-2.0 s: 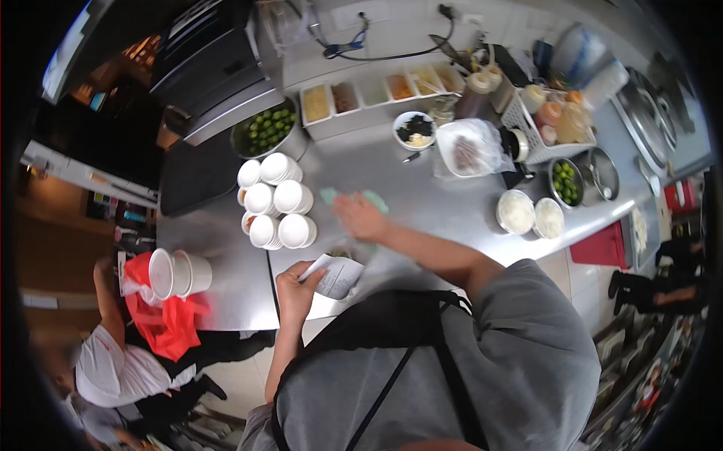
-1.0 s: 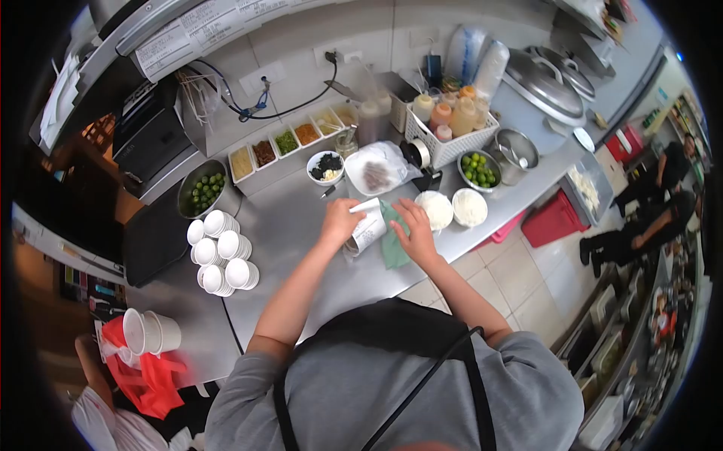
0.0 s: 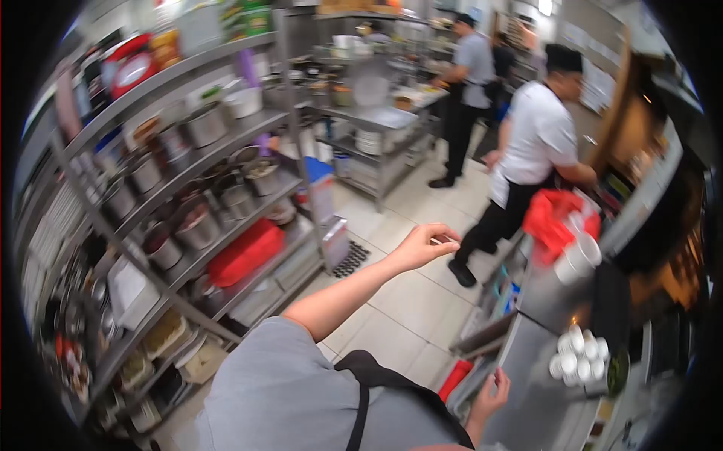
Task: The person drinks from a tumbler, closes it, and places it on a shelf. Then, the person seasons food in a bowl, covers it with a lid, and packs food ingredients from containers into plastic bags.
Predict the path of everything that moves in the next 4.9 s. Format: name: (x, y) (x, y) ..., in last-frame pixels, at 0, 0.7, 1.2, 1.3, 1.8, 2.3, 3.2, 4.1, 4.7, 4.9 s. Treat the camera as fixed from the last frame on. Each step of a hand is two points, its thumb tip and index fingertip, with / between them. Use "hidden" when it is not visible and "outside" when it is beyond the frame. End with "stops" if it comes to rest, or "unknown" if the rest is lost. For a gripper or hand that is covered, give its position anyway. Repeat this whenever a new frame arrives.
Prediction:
pink metal tumbler: hidden (65, 114) (70, 96) (68, 95) (77, 114) (256, 240) (298, 306) (303, 292) (307, 290) (311, 286)
pink tumbler lid with loop: hidden hidden (67, 73) (66, 76) (112, 112) (252, 198) (279, 271) (283, 264) (288, 262) (287, 255)
left hand: (456, 246)/(456, 241) (84, 83)/(65, 88) (77, 88)/(56, 98) (76, 89)/(55, 98) (83, 112)/(66, 111) (261, 265)/(261, 224) (300, 327)/(317, 287) (303, 321)/(315, 271) (307, 320)/(315, 269) (307, 317)/(318, 265)
right hand: (492, 379)/(498, 370) (357, 307)/(358, 301) (306, 279)/(306, 277) (308, 281)/(308, 278) (341, 282)/(341, 280) (307, 265)/(309, 246) (271, 275)/(273, 261) (267, 303)/(306, 222) (278, 286)/(293, 240) (279, 281)/(291, 233)

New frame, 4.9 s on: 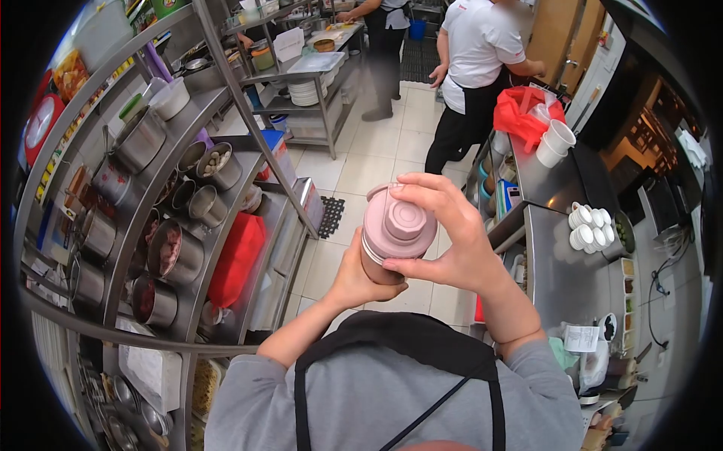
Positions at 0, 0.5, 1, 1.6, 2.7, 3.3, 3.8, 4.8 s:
pink metal tumbler: (389, 250) (409, 244) (437, 276) (454, 290) (415, 167) (418, 151) (437, 149) (432, 172)
pink tumbler lid with loop: (401, 221) (514, 161) (524, 215) (526, 222) hidden hidden hidden hidden
left hand: (403, 285)/(384, 224) (415, 286)/(399, 212) (428, 296)/(414, 198) (451, 263)/(436, 180) (416, 141)/(404, 94) (406, 123)/(403, 71) (416, 117)/(420, 61) (421, 134)/(413, 70)
right hand: (396, 260)/(402, 191) (497, 201)/(534, 128) (514, 227)/(536, 198) (517, 234)/(538, 207) (498, 227)/(516, 199) (498, 221)/(516, 195) unknown

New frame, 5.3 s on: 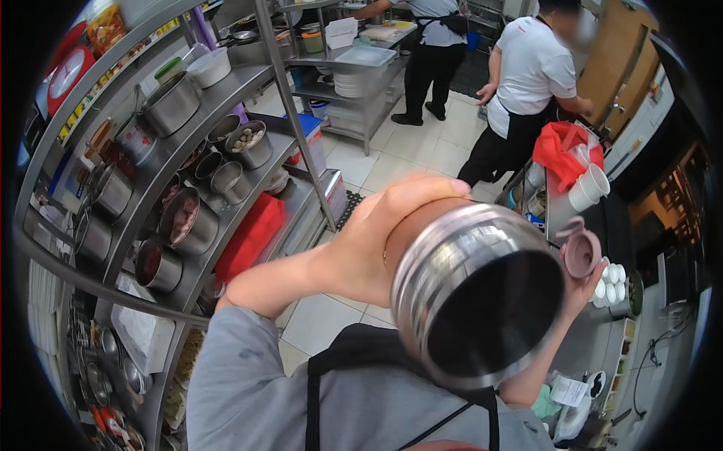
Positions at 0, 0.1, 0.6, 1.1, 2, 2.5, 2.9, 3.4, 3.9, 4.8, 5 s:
pink metal tumbler: (469, 284) (458, 256) (440, 274) (434, 242) (433, 254) (407, 248) (180, 200) hidden hidden hidden hidden
pink tumbler lid with loop: (581, 251) (588, 243) (483, 243) (471, 212) (477, 229) (441, 220) (146, 118) hidden hidden hidden hidden
left hand: (441, 295)/(449, 191) (438, 296)/(449, 202) (442, 304)/(451, 235) (447, 266)/(433, 205) (438, 286)/(440, 220) (412, 278)/(404, 214) (206, 218)/(160, 158) unknown
right hand: (602, 263)/(594, 240) (607, 262)/(602, 229) (480, 285)/(477, 207) (440, 247)/(497, 186) (454, 266)/(475, 193) (429, 248)/(471, 205) (460, 249)/(472, 218) (429, 244)/(437, 222) (417, 263)/(428, 243) (438, 276)/(449, 259) (481, 280)/(493, 265)

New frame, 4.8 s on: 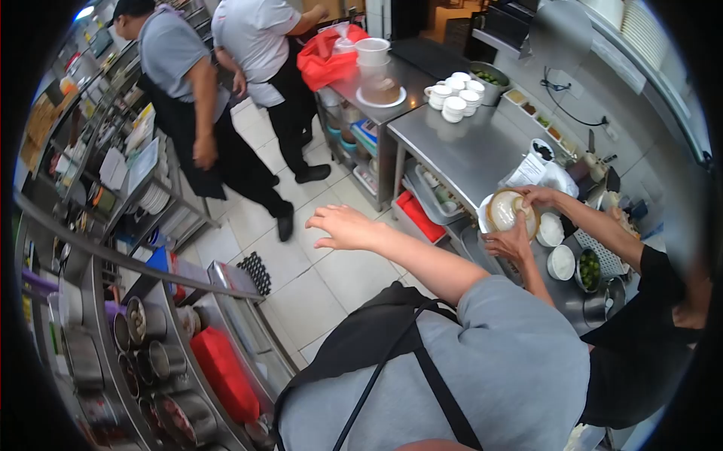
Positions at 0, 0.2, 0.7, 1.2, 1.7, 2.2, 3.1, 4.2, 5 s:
small plastic bag with paper receipt: (526, 173) (526, 173) (526, 173) (526, 173) (510, 165) (501, 171) (472, 117) stops
squeeze bottle of dark sauce: (581, 169) (581, 169) (581, 169) (581, 169) (581, 169) (581, 169) (581, 169) (582, 126) (421, 87)
right hand: (320, 245)/(312, 226) (351, 208)/(347, 190) (437, 156)/(439, 145) (468, 125)/(475, 119) (508, 144)/(523, 136) (510, 155)/(511, 153) (469, 125)/(484, 111) (574, 109)/(595, 116) (402, 85)/(398, 72)

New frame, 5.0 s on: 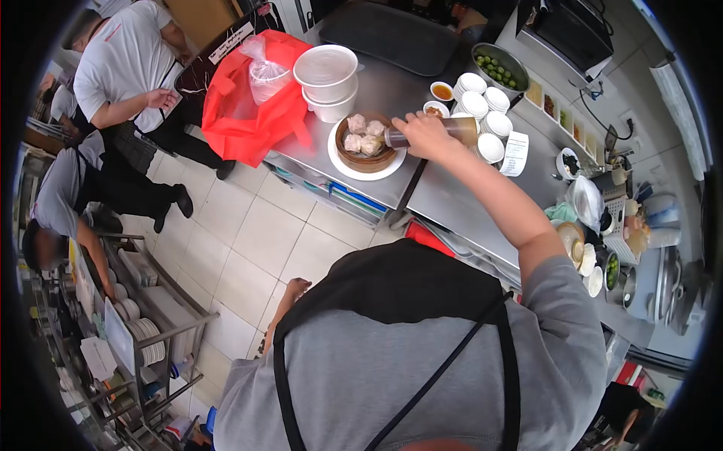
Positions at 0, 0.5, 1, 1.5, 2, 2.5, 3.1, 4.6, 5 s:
squeeze bottle of dark sauce: (438, 133) (448, 147) (624, 177) (613, 180) stops
wooden clothespin: hidden hidden hidden hidden hidden hidden hidden (488, 289) (428, 164)
left hand: (313, 282)/(309, 282) (317, 268)/(312, 268) (360, 239)/(356, 237) (374, 276)/(368, 275) (375, 260)/(373, 259) (371, 250)/(369, 247) (422, 290)/(416, 290) (385, 280)/(381, 278) (331, 167)/(329, 167)
right hand: (415, 143)/(399, 119) (433, 146)/(441, 115) (629, 177)/(641, 176) (613, 173)/(623, 180) (643, 231)/(647, 232) (558, 336)/(557, 335) (562, 308)/(555, 301) (497, 291)/(496, 291) (440, 156)/(440, 152)

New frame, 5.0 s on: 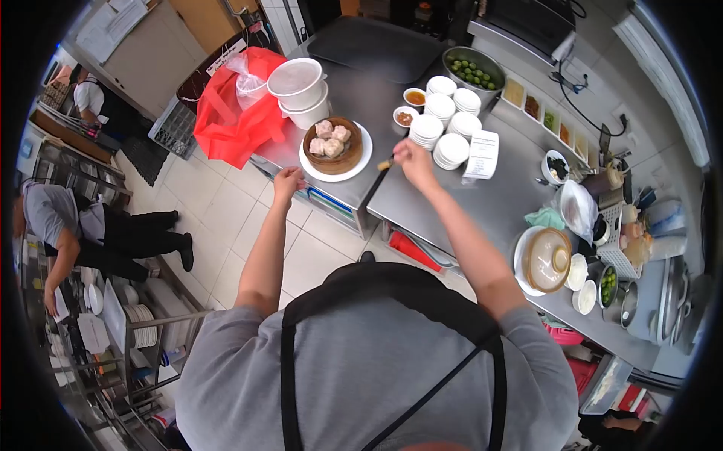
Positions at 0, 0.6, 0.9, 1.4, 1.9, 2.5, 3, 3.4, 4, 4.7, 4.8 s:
bamboo steamer of dumplings on white plate: (333, 147) (335, 148) (336, 147) (354, 112) (352, 90) stops
wooden clothespin: (386, 165) (385, 128) (384, 116) (383, 92) (388, 84) hidden hidden (404, 89) stops
left hand: (300, 169)/(300, 169) (310, 166)/(306, 164) (317, 167)/(313, 166) (339, 135)/(336, 135) (336, 118)/(333, 117) (421, 76)/(414, 57) (633, 41)/(633, 29) unknown
right hand: (398, 157)/(398, 153) (335, 107)/(334, 91) (326, 107)/(323, 90) (384, 121)/(387, 104) (382, 138)/(381, 124) (481, 171)/(481, 159) (587, 256)/(588, 247) (604, 269)/(604, 261) (600, 272)/(601, 265) (554, 287)/(555, 280) (548, 286)/(551, 281)

